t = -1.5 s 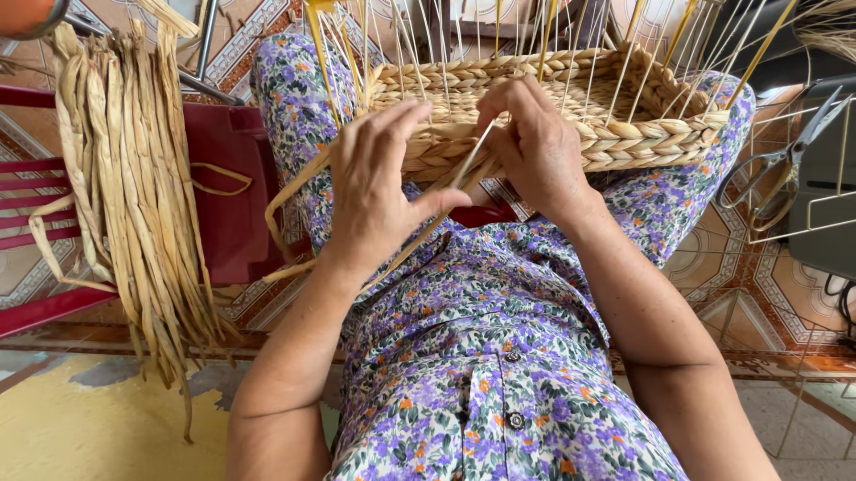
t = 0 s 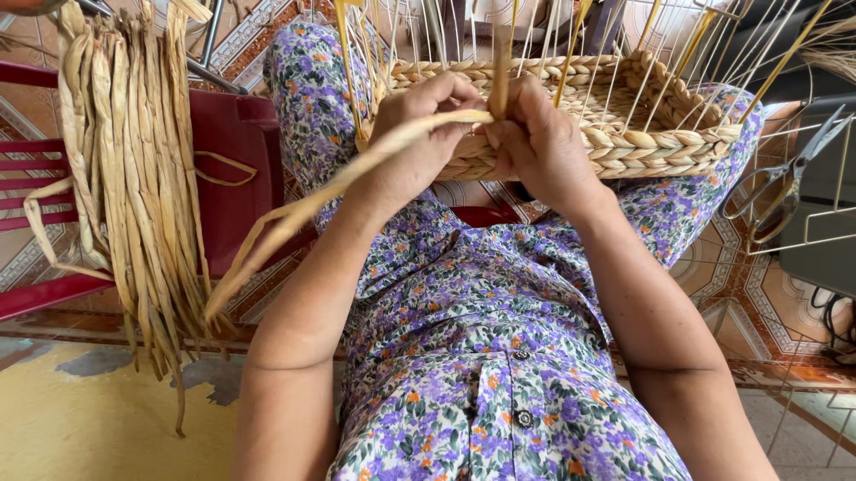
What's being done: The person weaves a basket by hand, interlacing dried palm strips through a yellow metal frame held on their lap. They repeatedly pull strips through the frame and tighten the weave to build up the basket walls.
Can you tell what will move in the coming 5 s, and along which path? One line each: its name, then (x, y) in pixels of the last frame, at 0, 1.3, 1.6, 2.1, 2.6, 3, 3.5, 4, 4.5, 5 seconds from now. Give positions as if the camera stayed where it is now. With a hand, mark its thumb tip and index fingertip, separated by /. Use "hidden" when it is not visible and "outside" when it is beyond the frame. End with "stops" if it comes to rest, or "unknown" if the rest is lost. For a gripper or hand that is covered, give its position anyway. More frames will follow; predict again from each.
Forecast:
dried palm weaving strands: (354, 167) (284, 165) (336, 128) (387, 144) (419, 64) (361, 73) (279, 138) (312, 143) (302, 153) (298, 182)
left hand: (485, 108)/(481, 107) (412, 165)/(416, 132) (428, 141)/(429, 146) (380, 134)/(385, 135) (452, 115)/(466, 105) (438, 184)/(437, 135) (395, 153)/(385, 149) (419, 170)/(435, 142) (455, 148)/(440, 142) (444, 181)/(443, 170)
right hand: (495, 122)/(500, 116) (455, 161)/(454, 120) (467, 137)/(465, 128) (454, 157)/(461, 134) (485, 127)/(485, 113) (464, 127)/(461, 119) (467, 124)/(474, 116) (483, 112)/(483, 110) (450, 127)/(459, 120) (446, 131)/(439, 121)

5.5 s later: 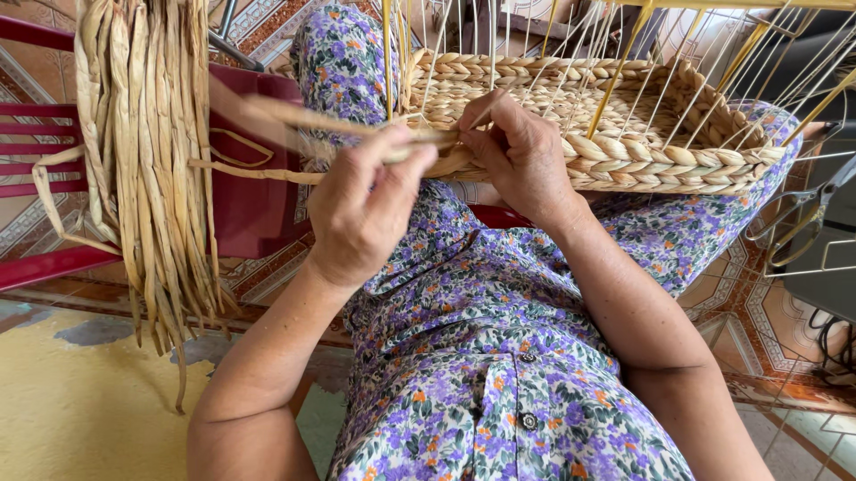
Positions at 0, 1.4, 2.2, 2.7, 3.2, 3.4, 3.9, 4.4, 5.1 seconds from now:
woven basket with yellow metal frame: (575, 115) (587, 119) (588, 113) (588, 113) (591, 114) (591, 117) (588, 118) (592, 121) (589, 111)
dried palm weaving strands: (341, 140) (373, 64) (339, 63) (362, 166) (375, 178) (396, 194) (363, 161) (316, 147) (302, 132)
left hand: (425, 161)/(425, 143) (442, 162)/(414, 147) (413, 142)/(401, 91) (346, 186)/(351, 180) (408, 139)/(373, 138) (428, 145)/(405, 158) (306, 174)/(305, 197) (429, 173)/(421, 128) (431, 120)/(422, 137)
right hand: (463, 132)/(469, 124) (456, 127)/(465, 120) (449, 128)/(445, 116) (435, 137)/(434, 127) (444, 133)/(442, 129) (450, 139)/(447, 132) (448, 115)/(462, 108) (483, 99)/(493, 100) (443, 126)/(450, 112)

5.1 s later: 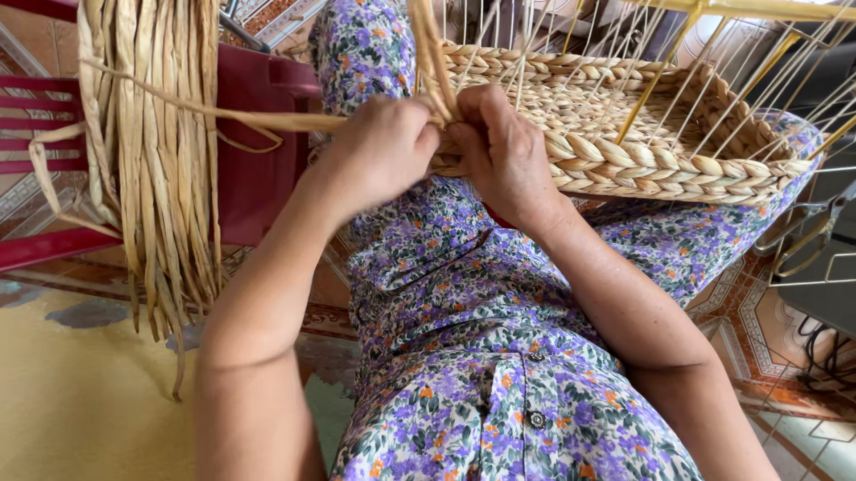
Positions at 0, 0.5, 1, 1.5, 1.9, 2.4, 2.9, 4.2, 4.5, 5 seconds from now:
woven basket with yellow metal frame: (609, 115) (610, 115) (610, 118) (611, 120) (610, 117) (612, 120) (607, 119) (609, 118) (609, 119) (645, 131)
dried palm weaving strands: (314, 123) (321, 112) (307, 154) (375, 98) (437, 50) (429, 33) (362, 83) (289, 105) (375, 127) (389, 130)
left hand: (447, 116)/(437, 133) (440, 163)/(435, 126) (414, 167)/(417, 118) (417, 153)/(391, 134) (414, 137)/(403, 128) (408, 74)/(430, 66) (357, 96)/(356, 100) (402, 143)/(397, 127) (402, 119)/(395, 111) (296, 6)/outside
right hand: (459, 122)/(467, 108) (445, 128)/(447, 111) (452, 118)/(458, 98) (417, 129)/(423, 118) (450, 103)/(465, 78) (426, 110)/(427, 113) (444, 116)/(426, 82) (443, 115)/(426, 89) (419, 120)/(412, 93) (457, 140)/(481, 132)

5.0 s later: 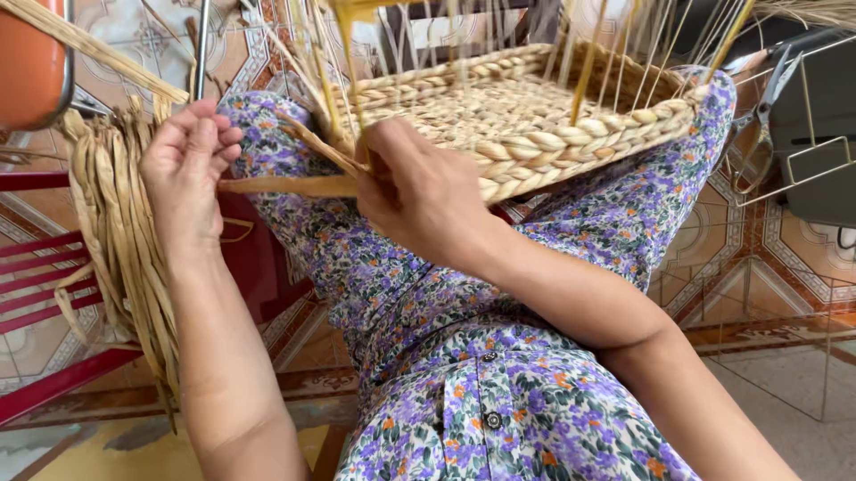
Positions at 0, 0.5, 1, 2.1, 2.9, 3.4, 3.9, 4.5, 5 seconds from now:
woven basket with yellow metal frame: (515, 110) (481, 127) (478, 140) (485, 137) (515, 124) (515, 115) (515, 106) (487, 129) (487, 129)
dried palm weaving strands: (308, 184) (538, 200) (534, 213) (543, 272) (602, 261) stops
long dried palm strip: hidden hidden hidden hidden hidden (159, 255) (189, 272) (450, 305) (389, 226)
left hand: (210, 111)/(211, 96) (385, 203)/(339, 132) (520, 273)/(519, 205) (580, 194)/(578, 177) (67, 171)/(69, 165) (175, 206)/(148, 200) (143, 230)/(134, 216) (359, 335)/(370, 308) (580, 258)/(609, 198)
right hand: (360, 173)/(372, 159) (628, 152)/(634, 115) (614, 173)/(628, 147) (621, 179)/(614, 168) (756, 141)/(738, 135) unknown

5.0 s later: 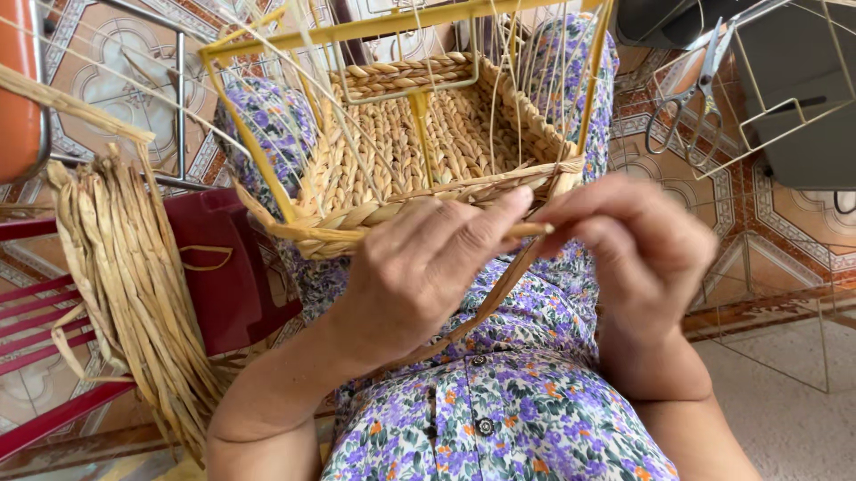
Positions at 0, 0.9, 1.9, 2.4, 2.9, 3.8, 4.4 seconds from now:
woven basket with yellow metal frame: (428, 140) (418, 141) (429, 134) (417, 133) stops
dried palm weaving strands: (488, 305) (507, 287) (452, 213) (516, 202) (482, 210) (497, 204) (340, 228)
long dried palm strip: (341, 235) (297, 233) (462, 177) (363, 146) (470, 176) (491, 173) (363, 215)
left hand: (522, 246)/(534, 188) (543, 191)/(537, 161) (462, 188)/(451, 158) (531, 145)/(522, 144) (459, 197)/(450, 148) (481, 196)/(464, 185) (488, 177)/(487, 171)
right hand: (579, 214)/(570, 201) (572, 213)/(589, 207) (518, 183)/(522, 146) (545, 148)/(547, 145) (517, 158)/(517, 155) (526, 165)/(524, 143) (551, 136)/(552, 127)

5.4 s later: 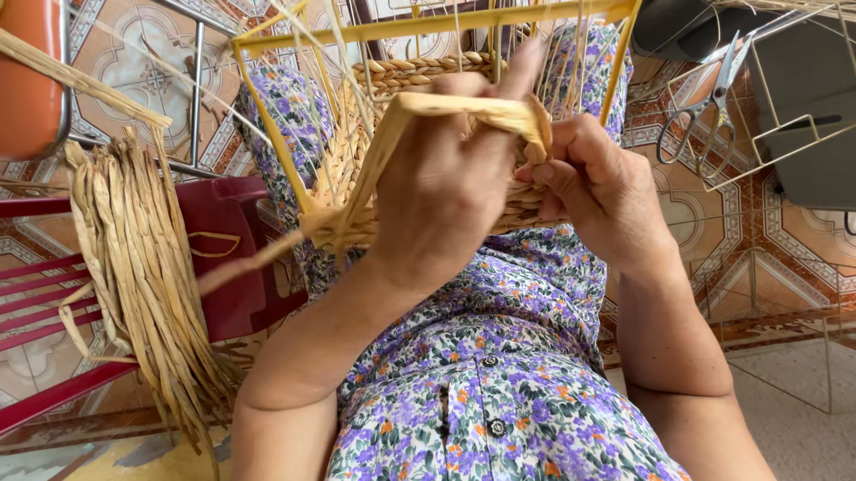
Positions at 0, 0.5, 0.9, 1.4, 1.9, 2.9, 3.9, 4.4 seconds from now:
dried palm weaving strands: (288, 247) (326, 241) (466, 202) (479, 210) (486, 208) hidden (435, 212) (457, 202)
long dried palm strip: (408, 107) (426, 177) (379, 185) (328, 237) (323, 248) (403, 142) (416, 219) (344, 57)
left hand: (512, 114)/(514, 84) (552, 151)/(520, 149) (472, 279)/(493, 144) (441, 196)/(456, 175) (444, 223)/(460, 194) (474, 167)/(490, 174) (406, 240)/(384, 223) (452, 214)/(445, 200)
right hand: (538, 158)/(542, 158) (550, 157)/(551, 151) (516, 162)/(510, 151) (517, 158)/(530, 157) (526, 180)/(516, 160) (511, 155)/(512, 152) (464, 208)/(455, 178) (488, 166)/(515, 140)

